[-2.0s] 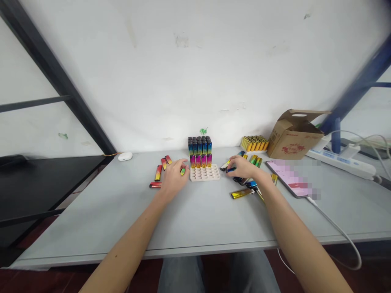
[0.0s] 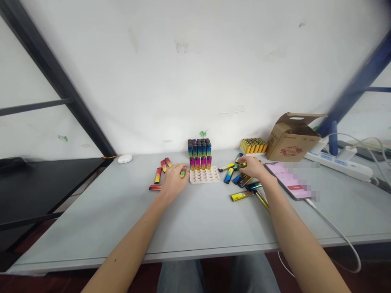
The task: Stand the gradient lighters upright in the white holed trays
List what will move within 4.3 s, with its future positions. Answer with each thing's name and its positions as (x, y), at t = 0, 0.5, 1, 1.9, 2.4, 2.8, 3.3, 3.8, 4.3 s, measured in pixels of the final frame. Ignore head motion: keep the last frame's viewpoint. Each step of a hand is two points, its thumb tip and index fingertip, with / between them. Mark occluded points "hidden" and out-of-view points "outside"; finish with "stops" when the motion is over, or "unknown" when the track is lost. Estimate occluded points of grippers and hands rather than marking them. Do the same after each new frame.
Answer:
green-gold gradient lighter: (257, 165) (257, 165) (257, 165) (257, 165) (256, 163) (256, 162) (255, 161) (234, 150) (224, 156)
green-gold gradient lighter: hidden (249, 161) (246, 161) (240, 153) (242, 155) (242, 158) (243, 161) stops
right hand: (243, 169)/(238, 162) (249, 164)/(248, 157) (248, 165)/(249, 161) (262, 149)/(260, 147) (246, 155)/(244, 153) (248, 157)/(248, 155) (253, 165)/(256, 155) (236, 152)/(237, 146) (226, 157)/(224, 152)

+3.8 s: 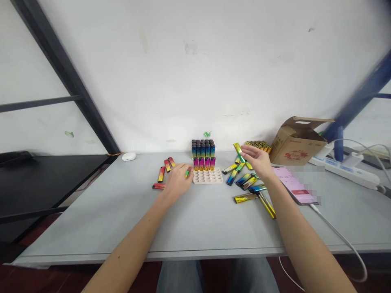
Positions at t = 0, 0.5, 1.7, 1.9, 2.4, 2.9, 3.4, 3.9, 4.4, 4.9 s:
green-gold gradient lighter: (239, 152) (229, 158) (213, 166) (214, 168) (228, 160) (229, 157) (231, 162) (228, 162) (225, 164) (226, 165)
left hand: (191, 170)/(193, 171) (191, 170)/(194, 171) (211, 177)/(210, 181) (214, 180)/(211, 186) (207, 172)/(208, 183) (204, 169)/(207, 181) stops
right hand: (240, 154)/(241, 148) (231, 158)/(228, 154) (221, 160)/(213, 163) (216, 163)/(211, 165) (231, 151)/(223, 153) (231, 149)/(227, 156) (231, 154)/(233, 167) (226, 158)/(229, 167) (223, 158)/(225, 168) (229, 154)/(224, 167)

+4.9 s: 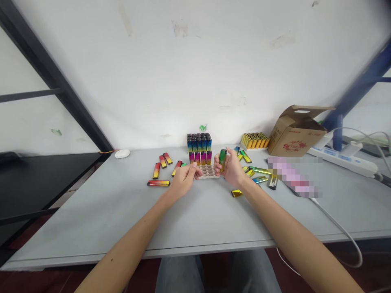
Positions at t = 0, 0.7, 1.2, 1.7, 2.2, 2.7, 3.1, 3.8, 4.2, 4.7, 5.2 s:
green-gold gradient lighter: (222, 159) (221, 157) (223, 152) (216, 156) stops
left hand: (197, 163)/(203, 176) (192, 162)/(198, 172) (193, 162)/(198, 173) (195, 165)/(198, 175) (179, 160)/(183, 161) (177, 166)/(179, 164) (159, 165)/(166, 156) (170, 161)/(171, 160) (173, 165)/(168, 164) (170, 164)/(169, 164) (177, 155)/(177, 153)
right hand: (225, 147)/(220, 160) (228, 147)/(211, 149) (225, 145)/(222, 147) (215, 154)/(216, 153) (215, 155)/(213, 152) (214, 160)/(212, 154) (221, 159)/(217, 152) (218, 157)/(215, 156) (220, 153)/(216, 157) (222, 152)/(217, 152) (222, 152)/(218, 149)

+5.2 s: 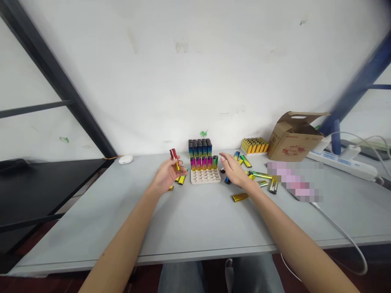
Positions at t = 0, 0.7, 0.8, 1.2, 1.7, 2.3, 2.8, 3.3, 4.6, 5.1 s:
red-gold gradient lighter: (175, 160) (188, 171) (186, 173) (191, 175) (188, 174) (189, 174) (190, 175) (189, 173) (188, 168) (190, 169)
left hand: (179, 160)/(179, 158) (182, 158)/(191, 169) (181, 158)/(188, 171) (191, 164)/(194, 175) (189, 166)/(191, 172) (190, 167)/(192, 172) (192, 167)/(194, 174) (192, 165)/(194, 170) (194, 169)/(193, 164) (195, 169)/(194, 165)
right hand: (222, 157)/(219, 154) (213, 172)/(216, 167) (212, 179)/(216, 169) (214, 183)/(216, 169) stops

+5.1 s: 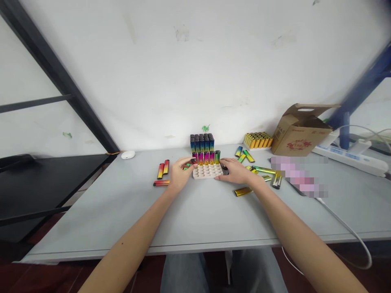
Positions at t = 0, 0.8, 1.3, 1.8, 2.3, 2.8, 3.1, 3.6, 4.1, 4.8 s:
red-gold gradient lighter: hidden hidden (182, 166) (177, 155) (185, 166) (191, 166) stops
left hand: (197, 164)/(196, 160) (191, 162)/(189, 159) (184, 167)/(184, 170) (183, 157)/(182, 154) (186, 153)/(195, 159) (191, 155)/(201, 162) (190, 157)/(195, 171) (192, 162)/(192, 170) stops

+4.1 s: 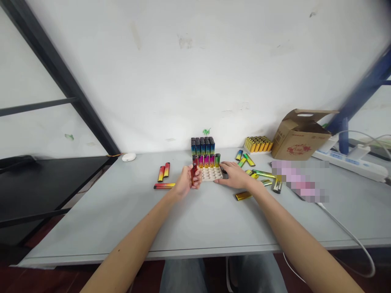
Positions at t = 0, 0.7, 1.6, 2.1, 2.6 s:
red-gold gradient lighter: (194, 173) (193, 172) (201, 171) (210, 165) (200, 163)
left hand: (194, 167)/(195, 175) (194, 166)/(194, 174) (209, 173)/(214, 175) (203, 166)/(207, 169) (190, 167)/(194, 160)
right hand: (215, 180)/(218, 170) (215, 180)/(218, 170) (216, 163)/(211, 160) (216, 158)/(214, 156) (204, 166)/(202, 164)

